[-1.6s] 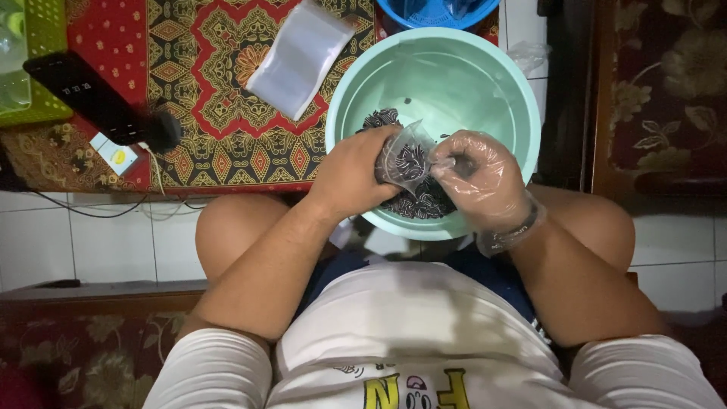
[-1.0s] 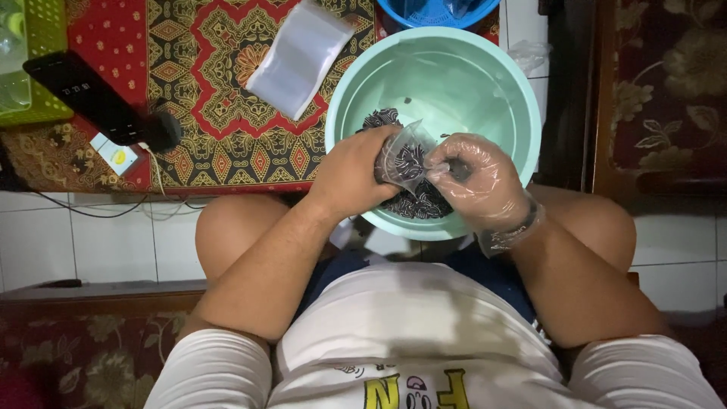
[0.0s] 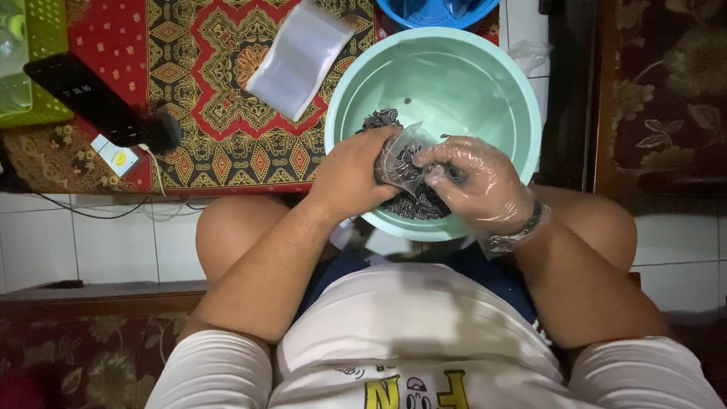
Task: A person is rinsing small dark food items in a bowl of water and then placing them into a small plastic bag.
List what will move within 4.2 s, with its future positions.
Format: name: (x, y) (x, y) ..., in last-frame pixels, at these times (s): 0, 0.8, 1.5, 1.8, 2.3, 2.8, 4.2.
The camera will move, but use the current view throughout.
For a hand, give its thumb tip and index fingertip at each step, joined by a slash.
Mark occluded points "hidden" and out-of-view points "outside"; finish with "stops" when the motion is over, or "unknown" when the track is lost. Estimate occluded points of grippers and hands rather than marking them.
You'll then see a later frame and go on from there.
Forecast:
right hand: (427, 167)/(423, 167) (431, 159)/(430, 159) (427, 167)/(422, 172) (456, 142)/(450, 148) (417, 205)/(434, 202) (422, 215)/(434, 211) (456, 142)/(446, 151)

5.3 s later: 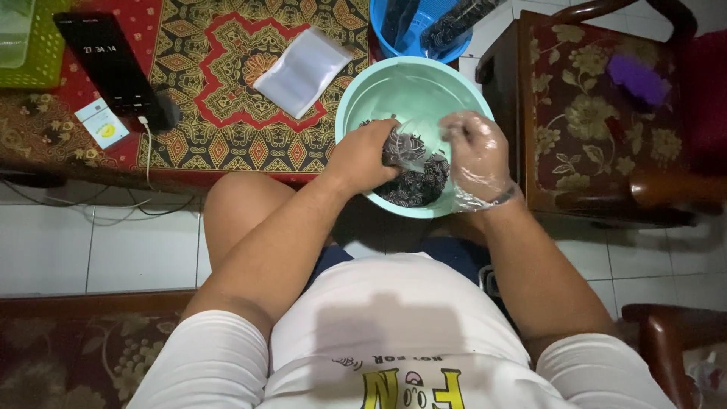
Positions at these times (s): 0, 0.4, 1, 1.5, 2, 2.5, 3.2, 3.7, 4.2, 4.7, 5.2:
right hand: (453, 126)/(443, 128) (414, 174)/(420, 172) (414, 183)/(420, 187) (419, 149)/(416, 158) (448, 134)/(445, 132) (443, 126)/(439, 123) (392, 187)/(411, 191) (392, 171)/(406, 170) (404, 172)/(404, 140) (398, 193)/(415, 191) (398, 197)/(409, 196)

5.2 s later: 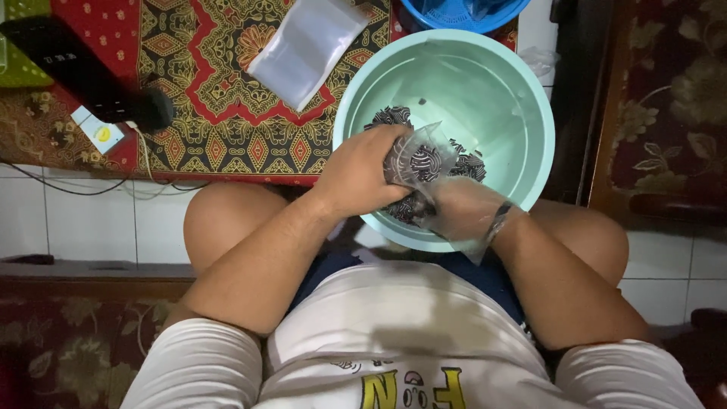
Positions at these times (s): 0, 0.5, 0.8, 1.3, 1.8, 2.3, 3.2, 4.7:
right hand: (411, 217)/(426, 214) (411, 205)/(434, 206) (409, 203)/(429, 204) (410, 205)/(427, 202) (406, 208)/(422, 199) (407, 208)/(421, 195) (403, 211)/(414, 193) (415, 207)/(431, 205)

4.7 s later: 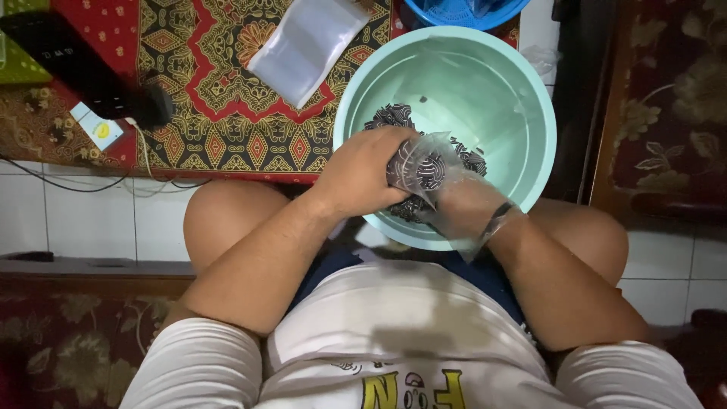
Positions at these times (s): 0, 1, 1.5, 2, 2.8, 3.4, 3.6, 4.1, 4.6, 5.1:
right hand: (415, 205)/(432, 204) (434, 204)/(439, 194) (458, 184)/(452, 189) (443, 197)/(436, 191) (442, 182)/(451, 187) (427, 205)/(435, 202) (424, 206)/(433, 201) (446, 186)/(438, 185) (434, 193)/(422, 185) (436, 189)/(428, 180)

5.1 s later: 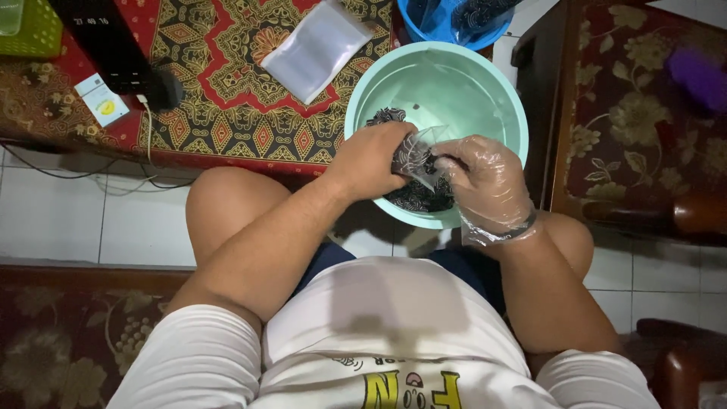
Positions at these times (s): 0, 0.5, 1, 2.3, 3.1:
right hand: (442, 160)/(436, 152) (443, 155)/(440, 150) (443, 157)/(438, 150) (457, 159)/(435, 149) (452, 159)/(439, 155)

